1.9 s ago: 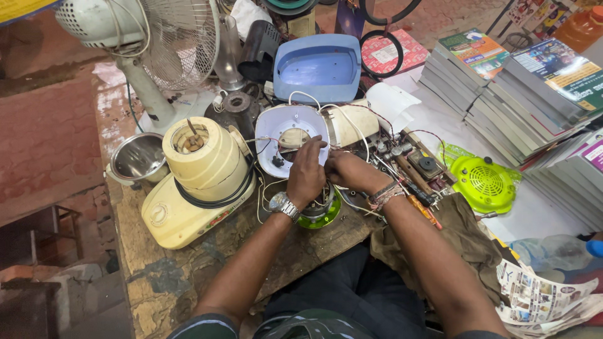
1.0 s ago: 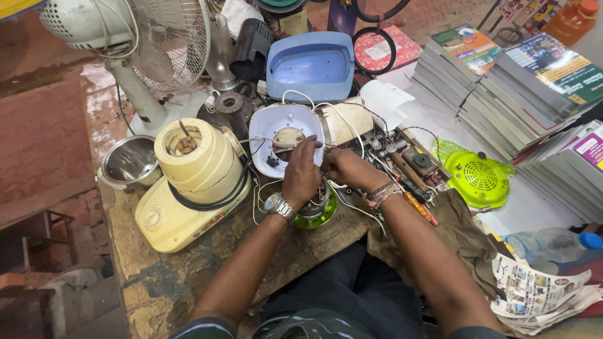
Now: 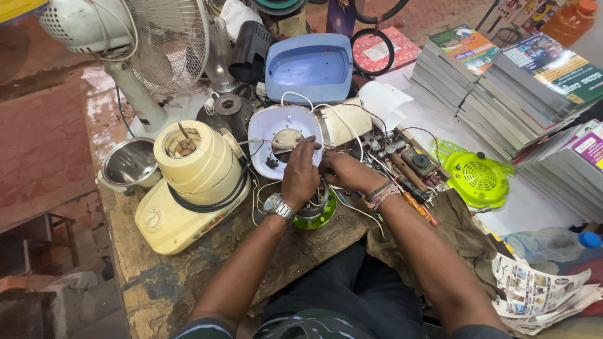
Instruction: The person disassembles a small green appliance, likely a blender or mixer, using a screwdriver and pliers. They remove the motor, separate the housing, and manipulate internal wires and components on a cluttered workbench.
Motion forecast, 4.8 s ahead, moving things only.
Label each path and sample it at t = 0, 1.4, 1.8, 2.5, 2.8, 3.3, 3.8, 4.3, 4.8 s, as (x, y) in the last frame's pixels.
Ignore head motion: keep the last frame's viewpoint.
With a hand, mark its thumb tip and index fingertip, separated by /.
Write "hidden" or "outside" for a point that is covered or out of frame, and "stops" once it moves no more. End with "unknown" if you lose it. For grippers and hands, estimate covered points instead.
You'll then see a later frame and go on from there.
metal electric motor: (315, 200) (315, 200) (315, 200) (308, 192) (309, 191) (288, 175) (281, 235) (293, 219) (288, 205)
green plastic bowl-shaped housing: (316, 211) (316, 211) (316, 211) (316, 211) (316, 211) (317, 205) (345, 171) (349, 156) (349, 156)
black rubber ring: hidden hidden hidden hidden hidden hidden (294, 241) (303, 218) (294, 201)
metal motor end bracket: hidden hidden hidden hidden hidden hidden (292, 240) (300, 218) (292, 203)
left hand: (310, 165)/(317, 146) (307, 168)/(317, 149) (304, 176)/(305, 156) (318, 218)/(288, 168) (321, 215)/(294, 165) (296, 195)/(258, 154) (254, 228)/(275, 217) (264, 209)/(293, 204) (284, 240)/(304, 245)
right hand: (326, 179)/(321, 171) (347, 229)/(353, 229) (348, 225)/(351, 220) (348, 231)/(353, 227) (327, 242)/(330, 225) (320, 231)/(322, 223) (350, 197)/(359, 192) (316, 220)/(322, 194) (292, 220)/(300, 189)

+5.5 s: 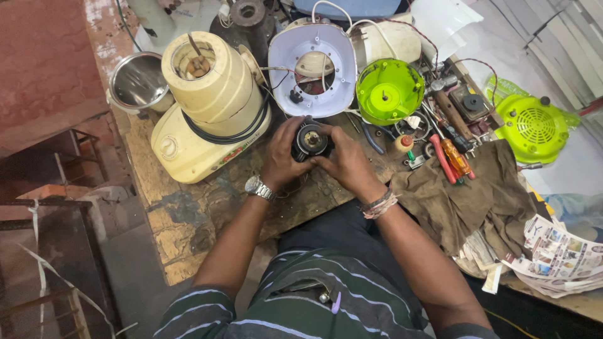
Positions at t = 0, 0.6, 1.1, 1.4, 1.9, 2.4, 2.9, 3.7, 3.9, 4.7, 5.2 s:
black rubber ring: (312, 139) (316, 133) (394, 92) (396, 87) (398, 91) hidden hidden hidden hidden (396, 94) (396, 94)
left hand: (319, 158)/(301, 117) (322, 154)/(309, 116) (318, 168)/(313, 127) (321, 168)/(317, 128) (311, 161)/(299, 121) (312, 163)/(299, 122) (310, 161)/(295, 121) stops
right hand: (314, 160)/(321, 128) (318, 148)/(322, 137) (401, 89)/(407, 82) (405, 83)/(409, 72) (415, 80)/(411, 71) (383, 99)/(384, 96) (385, 88)/(386, 87) (376, 87)/(380, 86) (371, 94)/(384, 85) (404, 83)/(430, 76) (400, 86)/(423, 65)

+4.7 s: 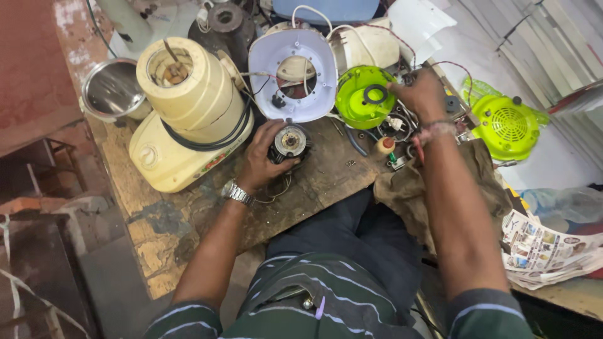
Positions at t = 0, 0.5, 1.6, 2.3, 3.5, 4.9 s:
metal electric motor: (288, 144) (286, 144) (286, 143) (290, 139) (299, 143) (305, 153)
green plastic bowl-shaped housing: (366, 97) (368, 96) (382, 77) (369, 90) stops
black rubber ring: (375, 94) (375, 94) (400, 80) (375, 102) stops
metal motor end bracket: (290, 141) (288, 141) (288, 140) (294, 135) (306, 142) (313, 166)
left hand: (297, 162)/(284, 122) (295, 161)/(282, 122) (295, 161)/(281, 121) (301, 156)/(289, 116) (282, 136)/(279, 127) (308, 172)/(291, 123)
right hand: (385, 86)/(410, 79) (381, 89)/(402, 67) (406, 74)/(417, 54) (298, 146)/(296, 120) (312, 159)/(320, 145) (420, 159)/(435, 146)

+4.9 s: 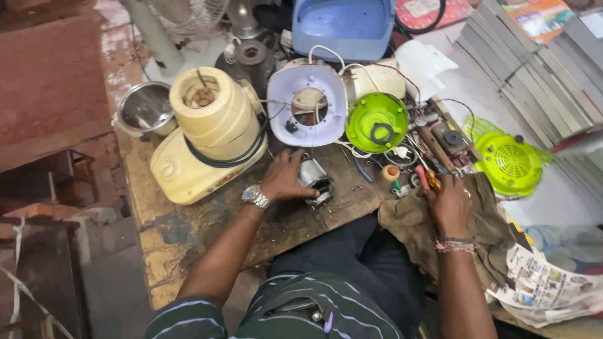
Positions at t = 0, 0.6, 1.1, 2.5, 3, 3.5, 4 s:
wooden-handled hammer: (434, 148) (434, 148) (434, 148) (431, 112) (348, 162) (350, 141) (347, 164)
metal motor end bracket: (320, 190) (321, 190) (312, 194) (317, 191) (319, 193) (321, 197) (317, 202)
right hand: (426, 190)/(441, 178) (426, 197)/(432, 180) (433, 186)/(440, 188) (434, 140)/(439, 107) (355, 170)/(348, 152) (362, 162)/(355, 146) (360, 175)/(352, 159)

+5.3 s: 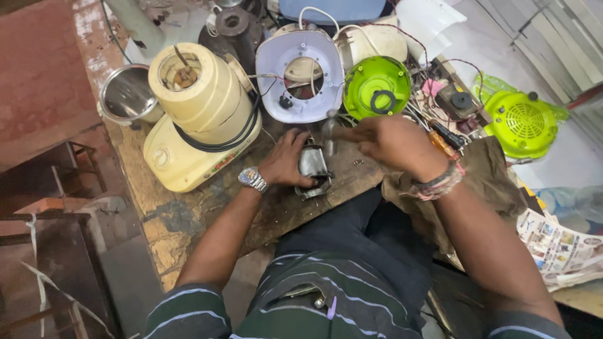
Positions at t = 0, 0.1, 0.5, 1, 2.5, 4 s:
metal electric motor: (312, 167) (311, 167) (301, 159) (300, 147) stops
wooden-handled hammer: (351, 135) (346, 158) (456, 140) (445, 161) (430, 167) (430, 167)
metal motor end bracket: (314, 183) (311, 184) (306, 172) (313, 156) (315, 153) (292, 202)
left hand: (312, 184)/(306, 132) (309, 185)/(306, 132) (304, 168)/(288, 125) (302, 144)/(279, 124) (285, 126)/(281, 124) (283, 128)/(282, 127)
right hand: (362, 153)/(357, 137) (362, 166)/(356, 150) (454, 164)/(468, 147) (457, 173)/(476, 161) (314, 171)/(317, 140) (304, 218)/(284, 189)

